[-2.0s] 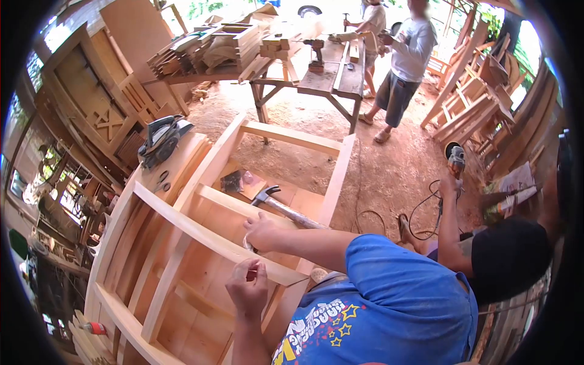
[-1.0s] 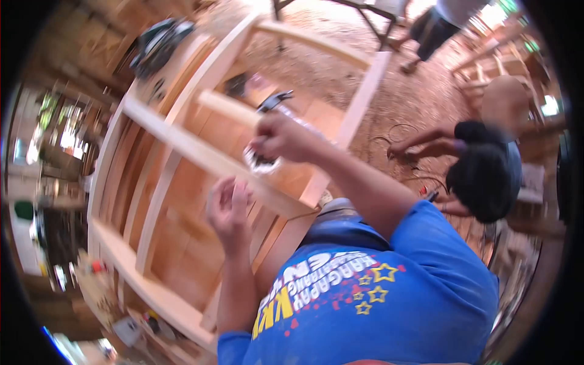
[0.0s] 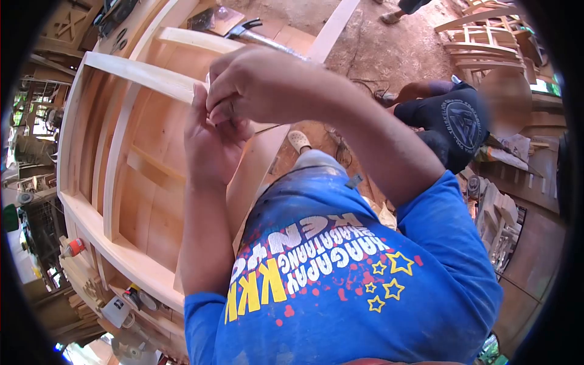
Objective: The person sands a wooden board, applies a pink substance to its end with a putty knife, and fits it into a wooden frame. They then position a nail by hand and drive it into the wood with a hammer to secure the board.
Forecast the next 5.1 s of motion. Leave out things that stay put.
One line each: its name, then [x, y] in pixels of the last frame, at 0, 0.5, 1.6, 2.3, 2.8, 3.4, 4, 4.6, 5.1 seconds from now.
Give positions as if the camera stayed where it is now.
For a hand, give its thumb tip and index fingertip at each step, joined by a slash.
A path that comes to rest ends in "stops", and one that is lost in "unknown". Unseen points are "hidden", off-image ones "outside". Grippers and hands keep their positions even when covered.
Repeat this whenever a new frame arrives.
claw hammer with wooden handle: [265, 41] [265, 41] [265, 41] [272, 43] [352, 83] [371, 204] [371, 227] [372, 203] [333, 173]
metal nail: [232, 111] [244, 105] [209, 87] [204, 87] [208, 90] hidden hidden [274, 97] hidden
left hand: [193, 89]/[215, 85] [194, 93]/[214, 93] [214, 92]/[213, 91] [212, 89]/[212, 97] [214, 93]/[214, 94] [264, 95]/[249, 86] [268, 98]/[258, 85] [278, 102]/[271, 95] [284, 99]/[273, 98]
right hand: [222, 113]/[219, 110] [239, 92]/[241, 66] [277, 18]/[279, 11] [255, 47]/[264, 43] [335, 92]/[344, 94] [368, 221]/[369, 214] [373, 242]/[373, 236] [362, 211]/[366, 211] [338, 186]/[340, 179]

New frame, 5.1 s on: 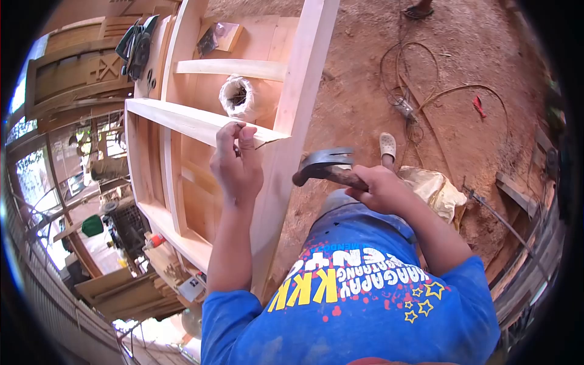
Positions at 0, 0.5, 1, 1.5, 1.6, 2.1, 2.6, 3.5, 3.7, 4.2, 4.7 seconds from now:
claw hammer with wooden handle: [345, 177] [342, 183] [327, 179] [367, 185] [368, 211] [318, 251] [298, 257] [297, 243] [294, 248] [361, 226] [345, 205]
metal nail: hidden hidden hidden hidden hidden hidden hidden hidden hidden [312, 149] [302, 137]
left hand: [247, 128]/[244, 125] [247, 129]/[240, 128] [247, 130]/[240, 124] [200, 159]/[198, 149] [210, 191]/[203, 180] [267, 251]/[268, 245] [249, 254]/[255, 246] [183, 259]/[185, 252] [186, 239]/[182, 233] [306, 158]/[305, 145] [299, 147]/[297, 138]
right hand: [350, 193]/[355, 183] [347, 178]/[347, 168] [332, 178]/[324, 167] [355, 178]/[363, 169] [379, 189]/[378, 180] [320, 200]/[311, 202] [292, 214]/[292, 204] [283, 201]/[285, 216] [283, 210]/[285, 219] [364, 209]/[362, 213] [334, 215]/[335, 212]

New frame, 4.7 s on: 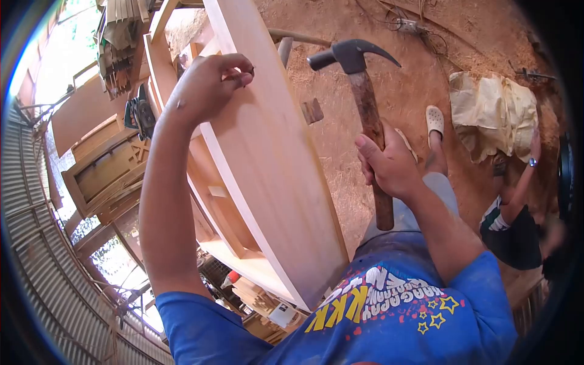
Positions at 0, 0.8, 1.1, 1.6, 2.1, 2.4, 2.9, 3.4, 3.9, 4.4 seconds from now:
claw hammer with wooden handle: [370, 123] [333, 113] [355, 109] [356, 116] [319, 117] [435, 89] [438, 96] [422, 92] [341, 115] [348, 109]
metal nail: [250, 69] [254, 73] [254, 75] [249, 82] stops
left hand: [248, 78]/[244, 74] [244, 78]/[244, 75] [242, 82]/[244, 77] [215, 154]/[188, 147] [247, 170]/[242, 154] [247, 170]/[237, 150] [247, 169]/[233, 149] [246, 169]/[229, 151] [246, 170]/[236, 153] [241, 165]/[238, 148]
right hand: [355, 139]/[362, 139] [320, 143]/[327, 132] [324, 144]/[330, 132] [338, 139]/[346, 136] [316, 151]/[329, 137] [386, 107]/[387, 109] [384, 119]/[386, 123] [366, 129]/[376, 122] [331, 150]/[339, 141] [334, 144]/[341, 133]

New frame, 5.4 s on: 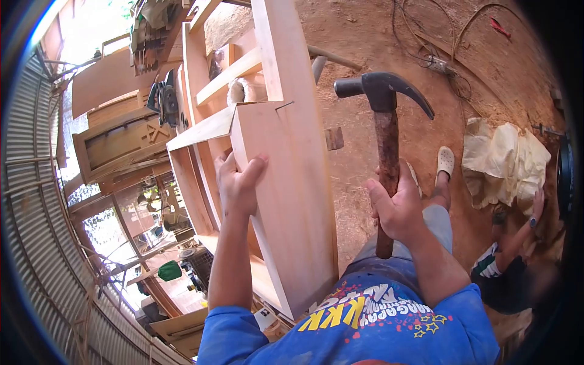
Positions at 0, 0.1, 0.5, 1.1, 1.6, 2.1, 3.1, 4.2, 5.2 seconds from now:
claw hammer with wooden handle: [387, 155] [386, 155] [383, 154] [389, 142] [385, 137] [445, 151] [436, 151] [399, 66] [423, 154]
left hand: [261, 159]/[258, 151] [263, 158]/[265, 155] [265, 160]/[259, 148] [261, 157]/[259, 146] [262, 159]/[260, 150] [262, 157]/[267, 152] [261, 154]/[263, 152] [264, 150]/[250, 134] [213, 174]/[219, 164]
right hand: [368, 183]/[376, 176] [368, 183]/[375, 175] [370, 182]/[378, 171] [374, 169]/[383, 159] [374, 166]/[381, 157] [396, 171]/[398, 173] [396, 166]/[399, 167] [401, 80]/[406, 78] [404, 172]/[416, 171]

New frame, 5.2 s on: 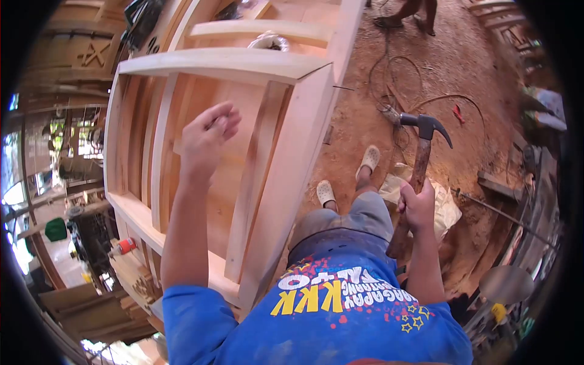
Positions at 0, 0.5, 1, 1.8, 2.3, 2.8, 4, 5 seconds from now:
claw hammer with wooden handle: [419, 173] [397, 171] [367, 155] [387, 163] [406, 171] [426, 209] [418, 215] [404, 192]
left hand: [221, 115]/[229, 106] [275, 121]/[255, 106] [324, 125]/[287, 103] [324, 124]/[301, 116] [245, 102]/[243, 98] [254, 124]/[261, 122] [231, 120]/[236, 115] [303, 184]/[274, 165]
right hand: [402, 181]/[408, 183] [386, 177]/[388, 178] [359, 166]/[359, 165] [374, 173]/[374, 174] [392, 180]/[396, 182] [423, 218]/[428, 218] [414, 224]/[417, 224] [397, 203]/[401, 201]

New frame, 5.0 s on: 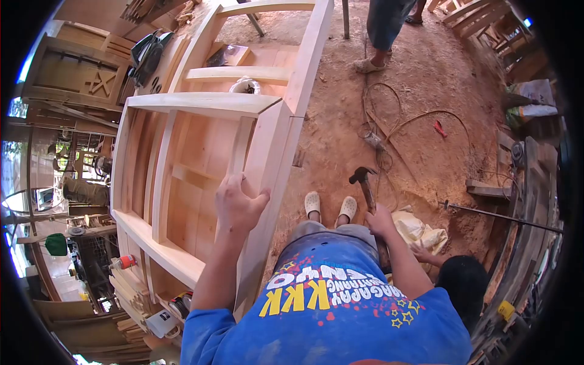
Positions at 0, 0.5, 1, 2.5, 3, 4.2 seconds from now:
claw hammer with wooden handle: [371, 203] [351, 176] [345, 175] [332, 157] [331, 146] [389, 178]
left hand: [264, 191]/[243, 177] [263, 188]/[242, 179] [279, 138]/[259, 99] [281, 124]/[256, 90] [277, 130]/[255, 97] [286, 123]/[269, 99]
right hand: [365, 213]/[370, 212] [343, 185]/[349, 186] [334, 184]/[336, 187] [323, 163]/[326, 164] [321, 151]/[326, 154] [404, 174]/[395, 173]

